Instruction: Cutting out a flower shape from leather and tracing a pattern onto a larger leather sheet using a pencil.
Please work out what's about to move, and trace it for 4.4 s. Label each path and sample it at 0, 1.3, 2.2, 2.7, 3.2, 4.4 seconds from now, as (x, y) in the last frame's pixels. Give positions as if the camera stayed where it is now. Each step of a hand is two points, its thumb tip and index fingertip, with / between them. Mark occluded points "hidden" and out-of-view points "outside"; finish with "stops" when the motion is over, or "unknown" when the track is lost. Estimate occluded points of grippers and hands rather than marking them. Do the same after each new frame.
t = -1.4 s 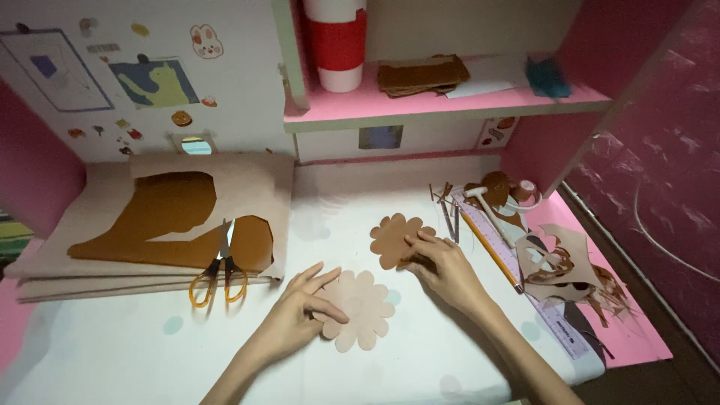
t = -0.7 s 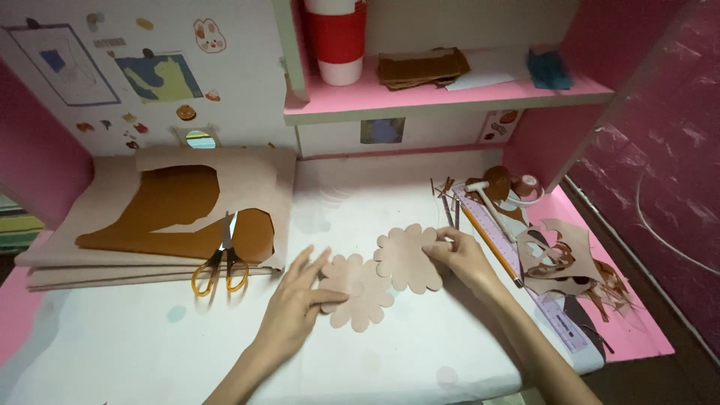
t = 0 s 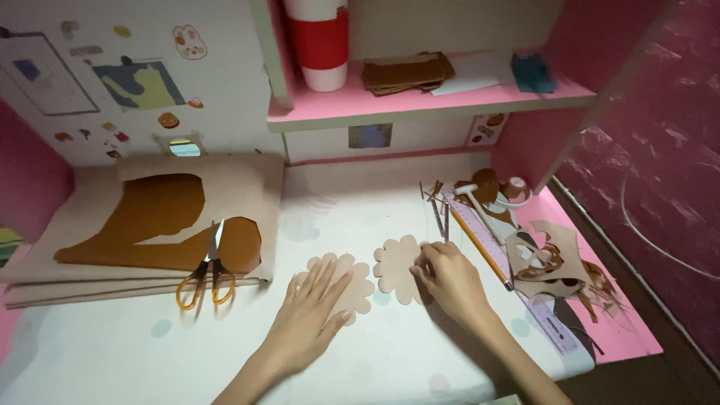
leather flower cutout: (335, 288) (329, 289) (327, 294) (379, 198) (291, 255) (299, 254)
orange-handled scissors: (212, 263) (105, 329) (38, 361) stops
large folded brown and beige leather sheet: (158, 232) (158, 232) (154, 224) (172, 249) (211, 276) (211, 276)
left hand: (347, 311)/(349, 272) (113, 347)/(109, 375) (211, 244)/(216, 244) (212, 310)/(215, 289) unknown
right hand: (414, 269)/(424, 271) (273, 260)/(253, 251) (336, 299)/(345, 276) (377, 208)/(372, 203) (292, 254)/(318, 250) (343, 206)/(346, 213)

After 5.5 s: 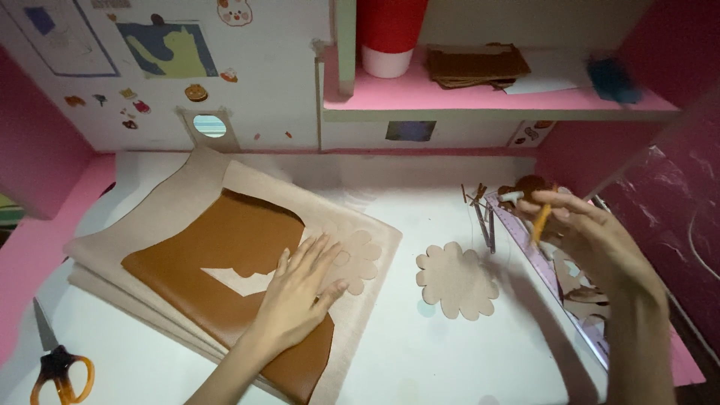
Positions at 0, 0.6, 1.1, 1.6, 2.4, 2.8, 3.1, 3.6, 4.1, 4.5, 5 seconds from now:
orange pencil: (541, 223) (404, 202) (371, 199) (371, 207) (367, 208) (384, 200) (383, 194) (366, 194) (363, 197) (351, 207) (351, 209)
left hand: (344, 283)/(341, 246) (326, 275)/(336, 263) (327, 280)/(339, 265) (320, 277)/(337, 263) (317, 276)/(336, 262) (318, 277)/(336, 263) (328, 278)/(335, 265) (329, 278)/(336, 267) (328, 277)/(335, 266) (328, 276)/(336, 255) (326, 278)/(336, 255)
right hand: (550, 214)/(527, 199) (397, 174)/(358, 197) (329, 194)/(334, 216) (330, 196)/(332, 223) (326, 197)/(323, 224) (336, 190)/(353, 206) (337, 195)/(359, 206) (324, 201)/(353, 215) (321, 205)/(349, 218) (323, 215)/(344, 222) (325, 219)/(342, 224)

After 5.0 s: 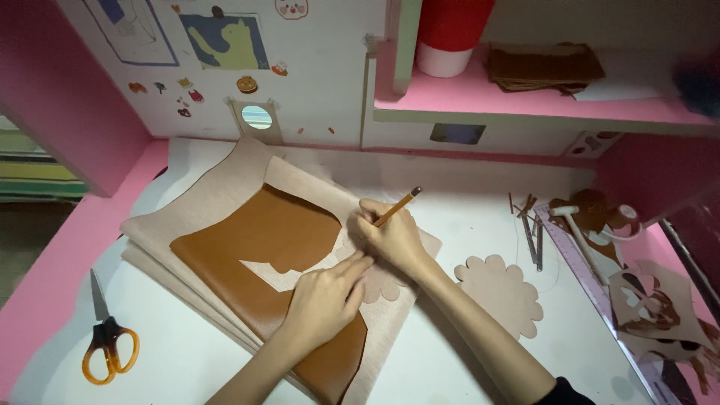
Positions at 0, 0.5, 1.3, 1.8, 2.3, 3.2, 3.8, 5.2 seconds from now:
orange pencil: (389, 214) (393, 212) (438, 203) (426, 217) (434, 215) (439, 215) (423, 222) (383, 228)
left hand: (358, 281)/(370, 259) (358, 281)/(371, 255) (343, 294)/(384, 268) (342, 291)/(384, 268) (347, 289)/(385, 267) (347, 290)/(385, 267) (351, 272)/(366, 244) (336, 258)/(350, 242)
right hand: (362, 221)/(378, 227) (359, 214)/(381, 226) (388, 233)/(424, 245) (398, 246)/(418, 256) (388, 238)/(422, 252) (389, 234)/(424, 254) (362, 239)/(382, 255) (333, 250)/(359, 267)

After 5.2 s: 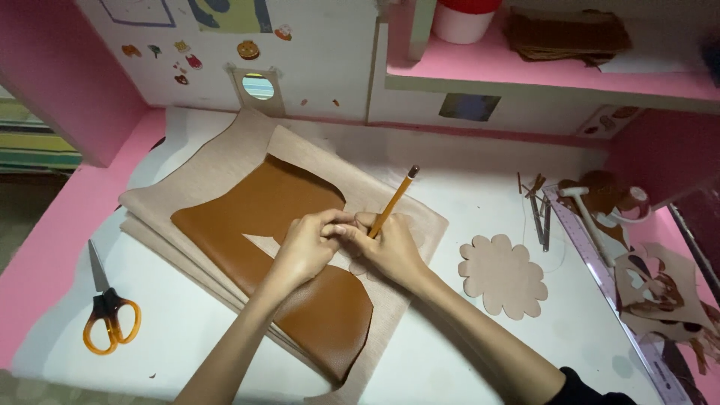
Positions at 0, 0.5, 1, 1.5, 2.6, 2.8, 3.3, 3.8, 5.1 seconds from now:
leather flower cutout: (380, 250) (381, 240) (381, 237) (443, 174) (591, 279) stops
orange pencil: (390, 206) (461, 179) (519, 168) (615, 172) (537, 150) (448, 174) (415, 172) (411, 176) (417, 177)
left hand: (340, 236)/(355, 220) (359, 251)/(345, 205) (353, 242)/(345, 230) (414, 168)/(432, 158) unknown
right hand: (338, 228)/(364, 245) (423, 170)/(426, 189) (487, 137)/(486, 168) (608, 134)/(599, 159) (477, 130)/(478, 149) (383, 179)/(401, 193) (367, 187)/(384, 200) (364, 195)/(377, 206) (358, 191)/(376, 204)

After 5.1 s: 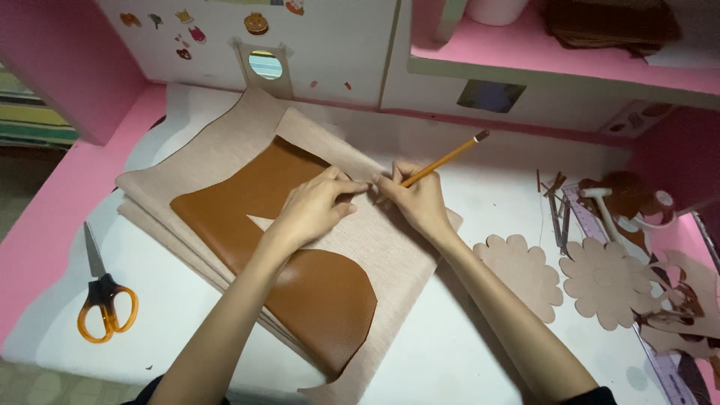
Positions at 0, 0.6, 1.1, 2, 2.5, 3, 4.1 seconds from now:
orange pencil: (432, 168) (403, 183) (399, 185) (401, 184) (408, 181) (404, 183) (411, 180)
right hand: (368, 180)/(387, 195) (353, 223)/(373, 223) (351, 230)/(372, 229) (348, 226)/(371, 227) (348, 217)/(370, 221) (346, 221)/(369, 223) (347, 211)/(367, 217)

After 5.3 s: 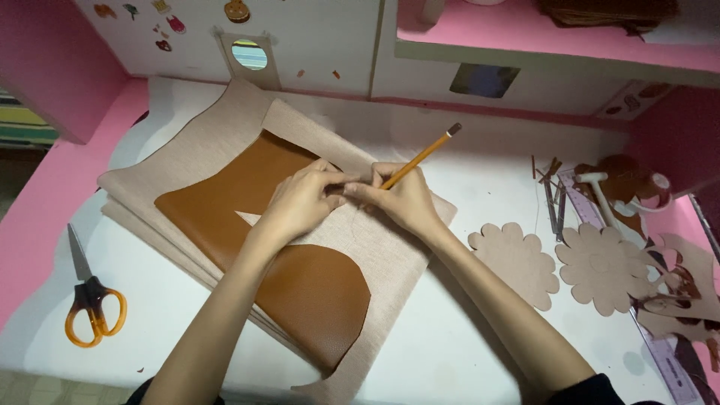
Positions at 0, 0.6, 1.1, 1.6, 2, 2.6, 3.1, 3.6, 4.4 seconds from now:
orange pencil: (408, 168) (416, 163) (408, 168) (423, 162) (416, 166) (426, 162) (438, 155) (423, 174) (416, 176)
left hand: (341, 202)/(353, 184) (344, 203)/(354, 183) (341, 200)/(356, 182) (342, 201)/(354, 182) (344, 202)/(354, 183) (342, 201)/(353, 182) (342, 201)/(356, 181) (346, 219)/(355, 182) (344, 221)/(356, 181)
right hand: (347, 190)/(369, 197) (351, 181)/(376, 189) (346, 196)/(366, 199) (359, 181)/(380, 190) (354, 186)/(376, 191) (366, 179)/(384, 188) (394, 174)/(402, 183) (356, 191)/(380, 194) (353, 188)/(365, 198)

